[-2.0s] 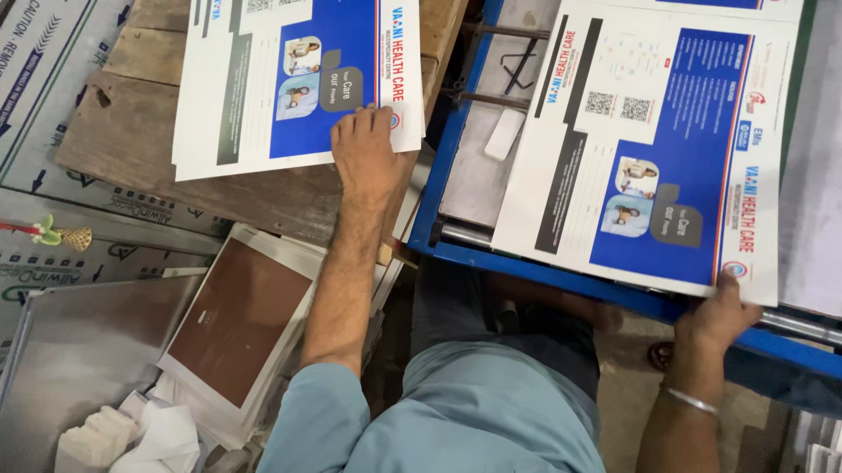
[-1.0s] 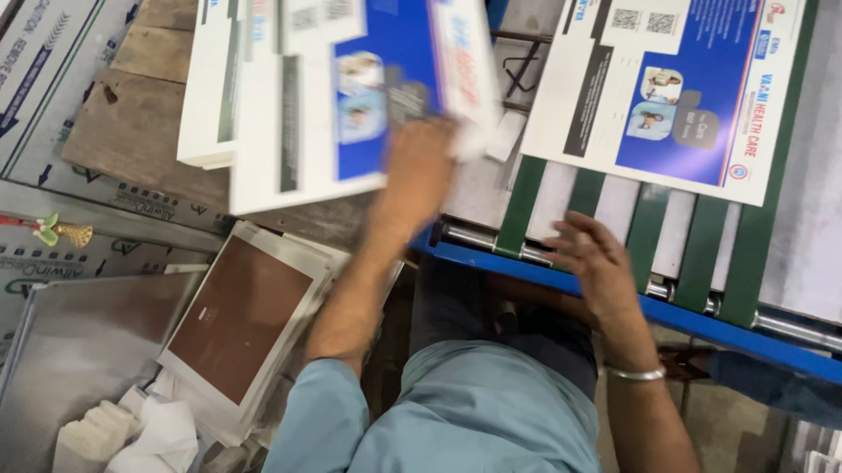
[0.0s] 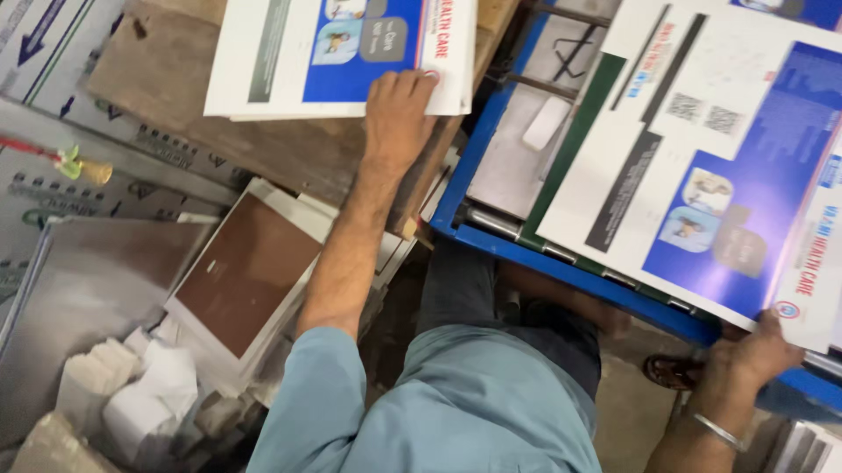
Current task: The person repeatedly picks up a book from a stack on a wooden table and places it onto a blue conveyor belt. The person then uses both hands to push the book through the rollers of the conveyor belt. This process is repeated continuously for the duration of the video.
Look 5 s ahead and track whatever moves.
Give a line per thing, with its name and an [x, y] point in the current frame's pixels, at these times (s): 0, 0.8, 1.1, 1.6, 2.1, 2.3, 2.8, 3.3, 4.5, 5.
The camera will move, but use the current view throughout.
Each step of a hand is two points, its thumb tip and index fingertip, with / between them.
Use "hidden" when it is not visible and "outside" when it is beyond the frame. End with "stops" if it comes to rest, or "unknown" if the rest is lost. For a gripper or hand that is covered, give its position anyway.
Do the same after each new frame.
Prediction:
printed health care sheet: [721, 160] [733, 154] [755, 116] outside outside outside outside outside hidden hidden
printed health care sheet: [345, 29] [383, 10] [383, 7] [380, 14] [575, 93] [643, 124] [735, 156] [702, 172] [804, 67] [804, 67]
printed health care sheet: hidden hidden hidden [359, 13] [359, 13] [359, 13] [384, 1] outside [440, 46] [635, 115]
left hand: [432, 112]/[435, 78] [444, 114]/[427, 79] [441, 116]/[423, 80] [418, 95]/[418, 62] [542, 229]/[544, 166] [471, 130]/[450, 72] [442, 109]/[439, 80] [446, 111]/[438, 82] [501, 164]/[509, 124] [485, 136]/[464, 74]
right hand: [768, 308]/[795, 295] [753, 285]/[773, 276] [761, 261]/[752, 248] [670, 251]/[662, 236] [650, 220]/[662, 201] [744, 244]/[765, 224] [795, 297]/[818, 287] [754, 324]/[776, 306] [605, 233]/[593, 212] [737, 245]/[763, 223]

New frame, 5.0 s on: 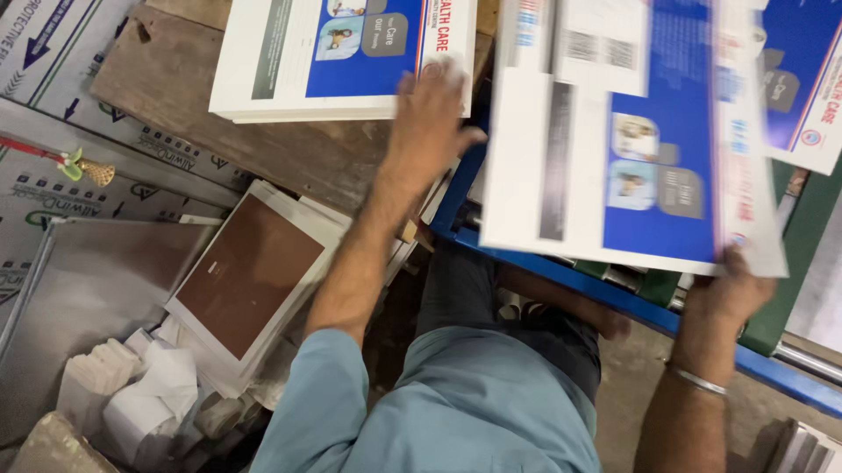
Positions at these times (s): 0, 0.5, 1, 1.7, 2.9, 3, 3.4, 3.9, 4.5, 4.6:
printed health care sheet: [625, 118] [709, 160] [689, 180] [710, 106] [788, 19] [788, 19] [788, 19] [788, 19] hidden hidden
printed health care sheet: [345, 29] [344, 25] [353, 16] [353, 15] [686, 107] [739, 112] [730, 158] [747, 133] [737, 78] [780, 31]
left hand: [479, 140]/[457, 79] [433, 117]/[432, 84] [444, 120]/[434, 92] [440, 123]/[423, 86] [444, 137]/[436, 90] [434, 117]/[428, 80] [434, 121]/[428, 87] [423, 121]/[427, 96] [431, 123]/[428, 94] [422, 129]/[426, 94]
right hand: [729, 244]/[753, 223] [775, 300]/[799, 296] [743, 325]/[764, 310] [762, 259]/[748, 253] [736, 237]/[762, 221] [768, 246]/[796, 234] [747, 317]/[772, 303] [744, 301]/[764, 289] [748, 259]/[733, 250] [736, 265]/[725, 260]

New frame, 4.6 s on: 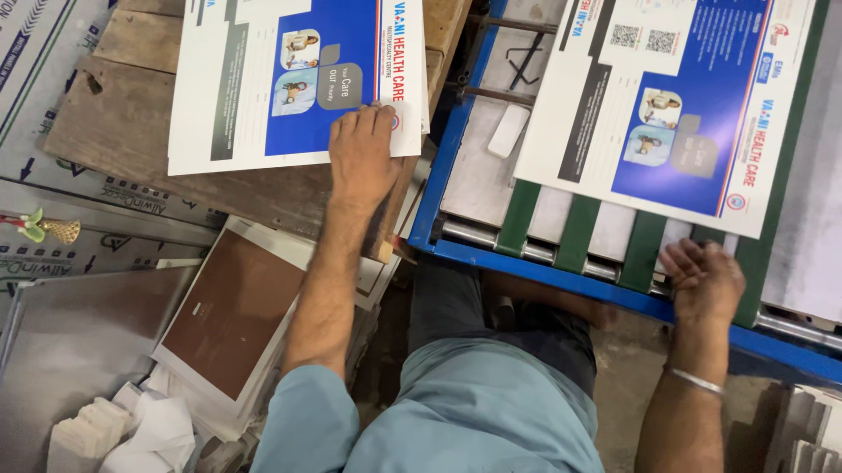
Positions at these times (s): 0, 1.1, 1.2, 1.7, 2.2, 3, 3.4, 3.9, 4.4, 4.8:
printed health care sheet: [299, 53] [648, 108] [676, 119] [650, 168] [664, 129] [652, 74] stops
printed health care sheet: hidden [295, 46] [294, 49] [294, 48] [295, 47] [285, 90] [428, 108] [652, 136] [629, 184] [661, 155]
printed health care sheet: hidden hidden hidden hidden hidden hidden [232, 92] [232, 92] [295, 48] [298, 43]
left hand: [390, 143]/[389, 108] [409, 131]/[395, 91] [405, 129]/[398, 96] [395, 124]/[386, 95] [388, 131]/[390, 108] [395, 106]/[391, 79] [541, 240]/[544, 175] [411, 114]/[395, 84] [397, 135]/[394, 108] [391, 144]/[393, 120]
right hand: [714, 244]/[704, 240] [732, 236]/[751, 218] [753, 242]/[773, 225] [719, 311]/[736, 291] [736, 251]/[754, 243] [656, 237]/[645, 224] [588, 193]/[590, 169] [776, 249]/[792, 238] [723, 305]/[734, 290] [729, 273]/[739, 269]

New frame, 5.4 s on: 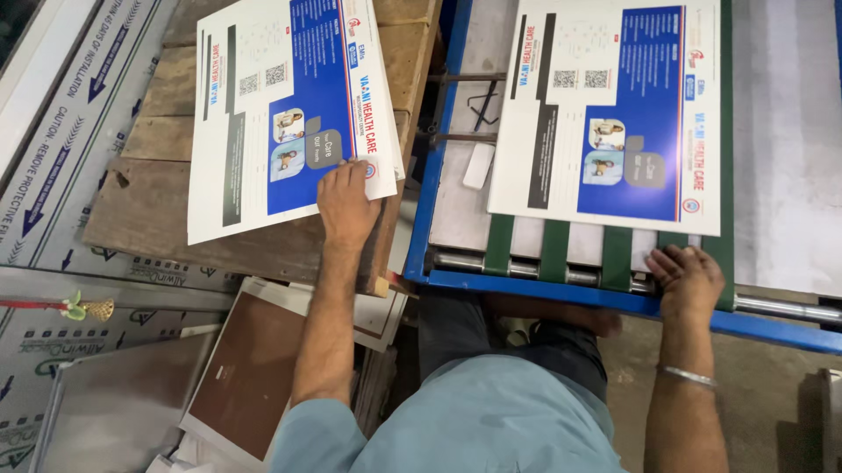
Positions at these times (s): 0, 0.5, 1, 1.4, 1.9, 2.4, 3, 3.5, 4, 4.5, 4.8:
printed health care sheet: [289, 112] [338, 112] [506, 133] [612, 128] [584, 172] [582, 122] [553, 73] stops
printed health care sheet: hidden [216, 120] [216, 120] [282, 107] [285, 105] [284, 106] [271, 115] [401, 124] [605, 129] [602, 179] [602, 162]
printed health care sheet: hidden hidden hidden hidden hidden hidden hidden [233, 125] [279, 109] [286, 111] [288, 108]
left hand: [376, 186]/[366, 162] [437, 196]/[432, 169] [425, 190]/[397, 145] [372, 174]/[371, 151] [386, 170]/[371, 150] [387, 171]/[367, 151] [345, 160]/[340, 141] [501, 246]/[491, 192] [377, 169]/[368, 144] [377, 172]/[366, 145] [372, 176]/[369, 151]
right hand: [689, 250]/[689, 245] [533, 233]/[521, 220] [639, 202]/[643, 184] [734, 227]/[741, 210] [702, 299]/[709, 284] [701, 223]/[711, 214] [645, 236]/[640, 229] [551, 214]/[552, 192] [720, 223]/[729, 208] [698, 302]/[712, 288] [701, 280]/[718, 266]

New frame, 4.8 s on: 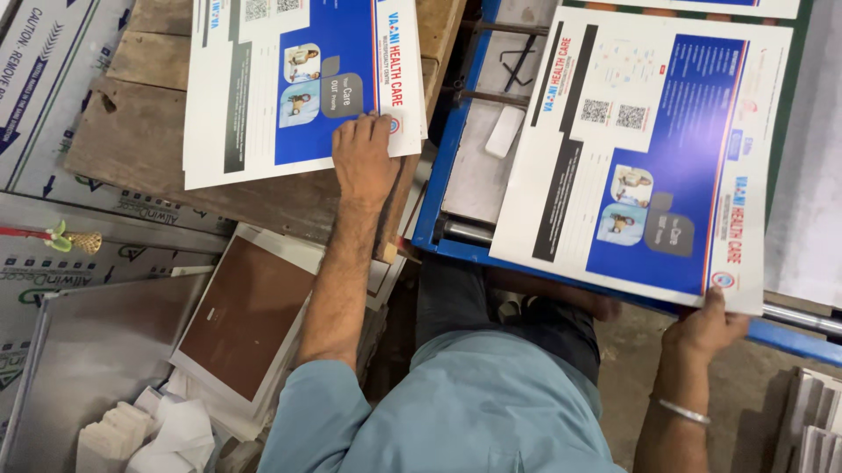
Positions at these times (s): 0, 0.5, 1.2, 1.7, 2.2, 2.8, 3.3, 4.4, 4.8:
printed health care sheet: [645, 155] [650, 103] [625, 57] [625, 57] [625, 57] [625, 57] hidden hidden hidden
printed health care sheet: [303, 59] [302, 63] [370, 87] [570, 111] [663, 151] [650, 141] [654, 91] hidden hidden
printed health care sheet: hidden hidden [209, 91] [209, 91] [296, 66] [303, 54] [296, 56] [623, 119] [645, 143]
left hand: [388, 144]/[388, 117] [388, 146]/[386, 118] [483, 188]/[478, 149] [436, 147]/[407, 98] [392, 137]/[388, 113] [394, 136]/[388, 116] [393, 148]/[384, 116] [402, 133]/[392, 98] [394, 139]/[396, 111]
right hand: [716, 284]/[736, 272] [719, 229]/[719, 218] [541, 227]/[523, 206] [698, 209]/[713, 181] [742, 276]/[765, 258] [719, 265]/[738, 255] [706, 242]/[700, 239] [727, 231]/[750, 212] [729, 277]/[753, 263]

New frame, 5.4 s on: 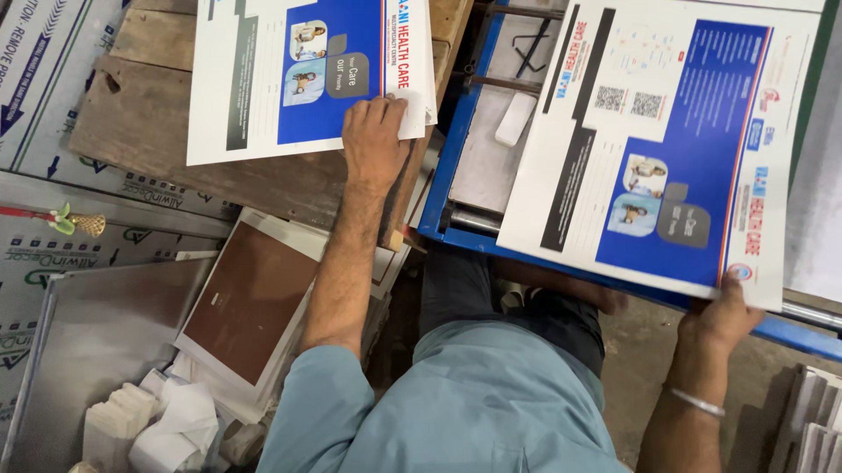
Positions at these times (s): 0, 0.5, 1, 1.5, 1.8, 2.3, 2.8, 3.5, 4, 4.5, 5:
printed health care sheet: [660, 145] [657, 68] [657, 68] [657, 68] [657, 68] hidden hidden hidden hidden hidden hidden
printed health care sheet: [309, 42] [303, 44] [300, 43] [408, 105] [542, 127] [658, 153] [652, 153] [654, 70] [654, 70] hidden hidden
printed health care sheet: hidden hidden hidden [186, 104] [186, 104] [186, 104] [186, 104] [283, 61] [375, 117] [617, 118] [663, 152]
printed health care sheet: hidden hidden hidden hidden hidden hidden hidden hidden [237, 99] [237, 99] [306, 60]
left hand: [400, 129]/[403, 101] [407, 128]/[400, 102] [378, 121]/[378, 91] [544, 246]/[540, 198] outside/[578, 438] outside [419, 127]/[392, 73] [402, 125]/[400, 89] [542, 198]/[552, 152] [430, 117]/[405, 71] [402, 115]/[399, 92]
right hand: [729, 271]/[747, 256] [696, 244]/[690, 234] [641, 232]/[631, 222] [568, 207]/[553, 193] [713, 225]/[714, 209] [778, 312]/[796, 300] [752, 299]/[757, 283] [723, 227]/[710, 223] [577, 190]/[559, 173] [752, 227]/[760, 210] [741, 285]/[762, 267]

